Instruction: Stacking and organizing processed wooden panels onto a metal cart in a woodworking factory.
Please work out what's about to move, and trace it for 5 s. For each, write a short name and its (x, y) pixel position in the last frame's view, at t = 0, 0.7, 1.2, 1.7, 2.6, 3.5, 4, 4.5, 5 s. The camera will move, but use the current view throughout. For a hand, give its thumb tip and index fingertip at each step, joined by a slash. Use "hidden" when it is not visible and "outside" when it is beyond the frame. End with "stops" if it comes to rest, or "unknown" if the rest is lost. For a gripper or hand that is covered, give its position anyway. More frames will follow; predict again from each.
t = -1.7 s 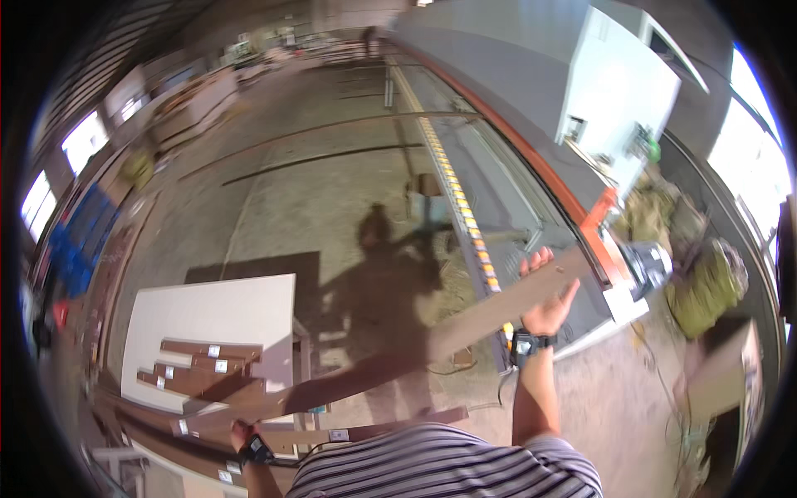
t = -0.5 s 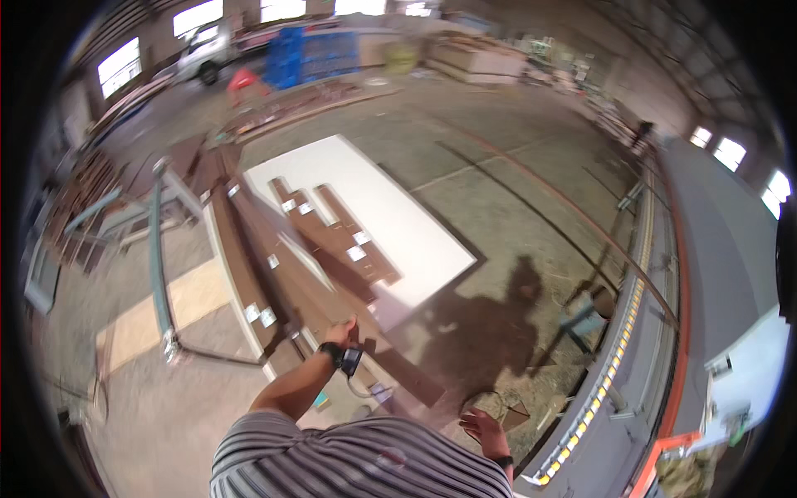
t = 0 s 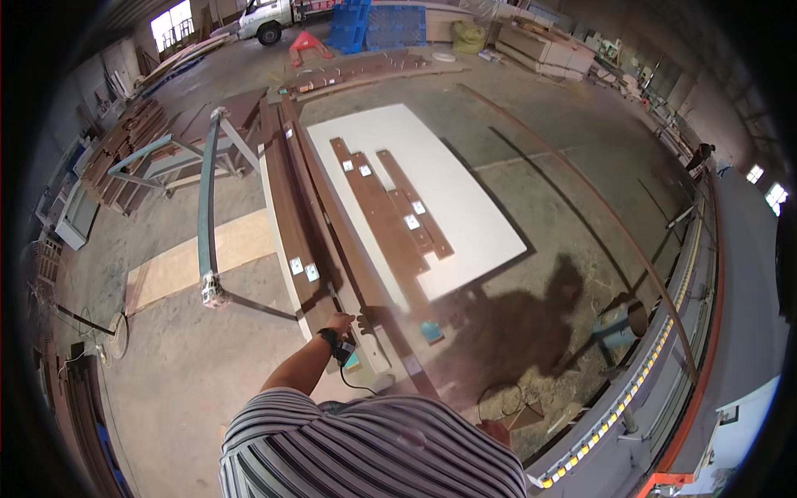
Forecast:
long brown wooden strip: (598, 199) (598, 199) (598, 199) (579, 279) (401, 287) (404, 332) (423, 343) (381, 301) (381, 301)
left hand: (357, 314)/(355, 318) (354, 344)/(357, 342) (418, 329)/(420, 330) (399, 354)/(404, 358) (433, 306)/(435, 308) (366, 289)/(364, 300) (358, 273)/(357, 279) (339, 347)/(337, 344) (426, 309)/(447, 298)
right hand: (489, 426)/(484, 423) (507, 418)/(499, 416) (552, 398)/(550, 397) (607, 363)/(626, 351) (535, 433)/(547, 422) (456, 411)/(472, 396) (521, 467)/(541, 449) (462, 461)/(489, 439) (456, 452)/(472, 441)

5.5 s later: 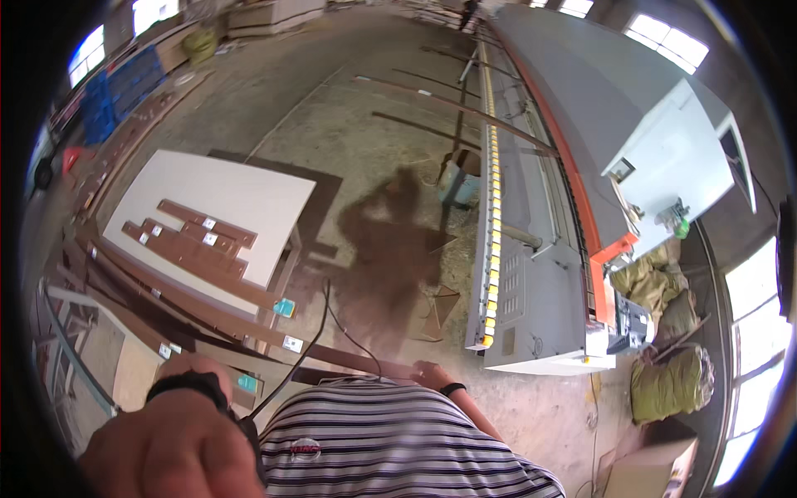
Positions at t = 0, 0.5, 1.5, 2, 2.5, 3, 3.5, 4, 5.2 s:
brown wooden strip with teal sticker: (455, 106) (455, 106) (455, 106) (455, 106) (431, 201) (315, 306) (204, 300) (178, 279) (199, 269)
right hand: (413, 375)/(415, 365) (404, 378)/(407, 373) (394, 350)/(395, 343) (429, 263)/(423, 265) (473, 217)/(462, 220) (410, 316)/(404, 298) (554, 323)/(544, 309) (399, 358)/(392, 357) (399, 339)/(393, 343)

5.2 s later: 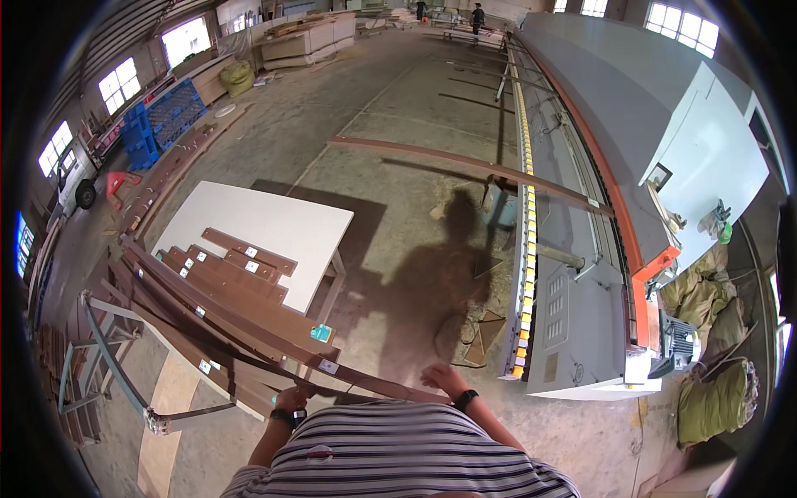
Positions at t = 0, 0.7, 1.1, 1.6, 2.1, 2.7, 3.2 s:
brown wooden strip with white label: (479, 166) (479, 166) (479, 166) (399, 278) (344, 330) (252, 305) (213, 299)
left hand: (298, 392)/(300, 395) (289, 400)/(296, 402) (289, 408)/(291, 406) (300, 374)/(307, 372) (299, 315)/(306, 319) (311, 308)/(314, 310) (325, 361)/(327, 361)
right hand: (428, 370)/(423, 373) (449, 317)/(443, 323) (498, 259)/(493, 262) (485, 287)/(478, 285) (561, 329)/(563, 307) (450, 347)/(444, 333) (443, 365)/(437, 365)

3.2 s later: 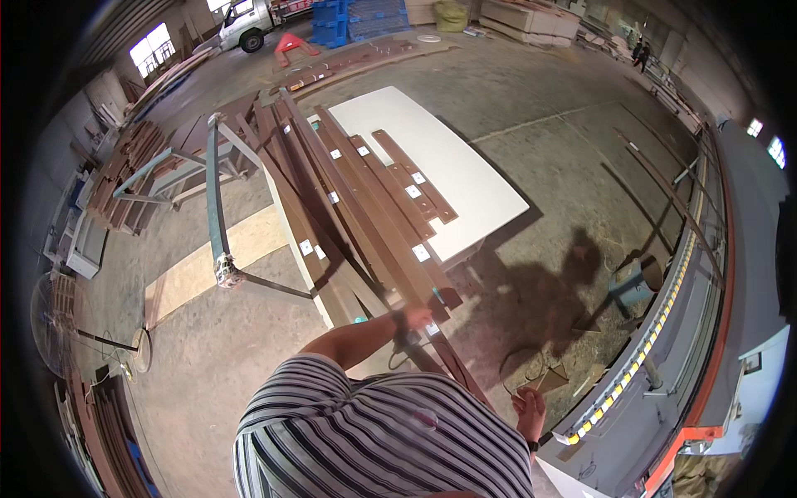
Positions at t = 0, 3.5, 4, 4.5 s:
brown wooden strip with drilled holes: (673, 197) (580, 322) (475, 313) (461, 286)
left hand: (429, 317)/(429, 317) outside (483, 310)/(489, 314) (420, 236)/(424, 250)
right hand: (532, 394)/(528, 390) (605, 354)/(603, 347) (557, 366)/(554, 347) (651, 449)/(668, 437)

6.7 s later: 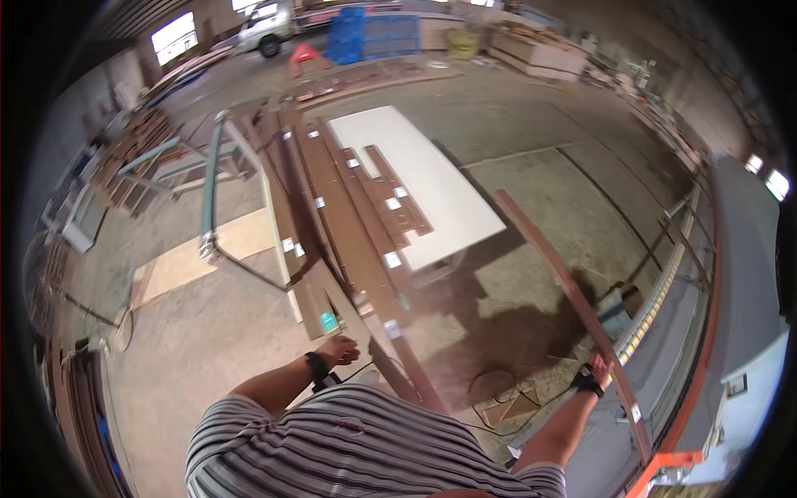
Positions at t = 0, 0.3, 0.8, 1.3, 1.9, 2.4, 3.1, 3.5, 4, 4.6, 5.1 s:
brown wooden strip with white label: (583, 305) (568, 292) (461, 282) (422, 265) (362, 212) (360, 202) stops
long brown strip with label and holes: hidden (615, 183) (615, 183) (615, 183) (615, 183) (615, 183) (615, 183) (615, 183) (531, 247) (422, 283) (349, 248)
left hand: (353, 343)/(355, 345) (339, 346)/(341, 348) (436, 312)/(439, 317) (412, 240)/(420, 249) (410, 270)/(412, 272) (372, 310)/(371, 314) (352, 326)/(354, 330) (332, 331)/(334, 334) (328, 342)/(331, 343) (405, 296)/(409, 304) (357, 248)/(360, 262)
right hand: (614, 362)/(602, 354) (610, 359)/(601, 351) (522, 378)/(517, 367) (604, 464)/(617, 442) (464, 396)/(462, 389) (464, 402)/(460, 399) (488, 381)/(481, 381) (552, 347)/(545, 346) (610, 347)/(597, 340) (536, 396)/(533, 389) (585, 446)/(585, 423)

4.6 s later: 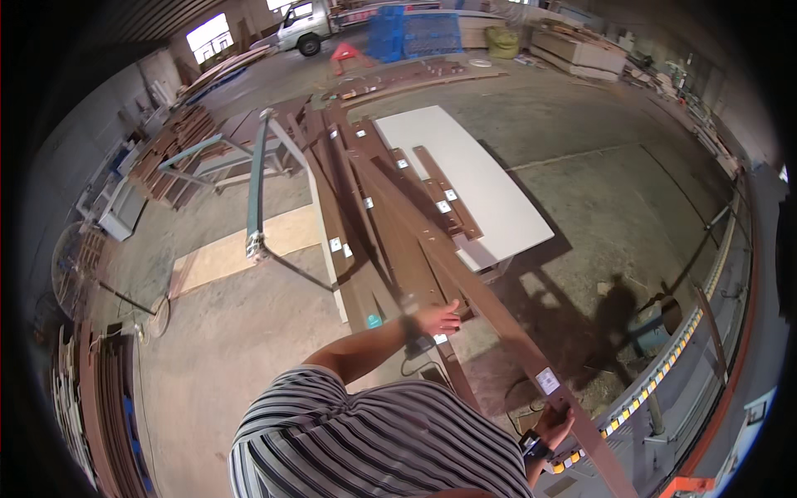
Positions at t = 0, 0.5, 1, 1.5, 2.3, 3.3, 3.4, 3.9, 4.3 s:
long brown strip with label and holes: (479, 296) (408, 257) (381, 232) (408, 251) (373, 229) stops
short brown wooden strip: (712, 330) (712, 330) (712, 330) (712, 330) (712, 330) (466, 250) (456, 251) (438, 206) (438, 206)
left hand: (456, 302)/(458, 310) (410, 251)/(412, 265) (401, 243)/(400, 255) (414, 252)/(420, 266) (384, 291)/(386, 291) (366, 328)/(369, 330) (363, 329)/(366, 331) (350, 331)/(354, 333) (357, 327)/(360, 328)
right hand: (573, 411)/(571, 403) (612, 467)/(616, 443) outside (524, 441)/(531, 430) (625, 389)/(619, 391) (492, 327)/(484, 321) (485, 324)/(478, 320) (474, 288)/(463, 293) (506, 390)/(501, 390)

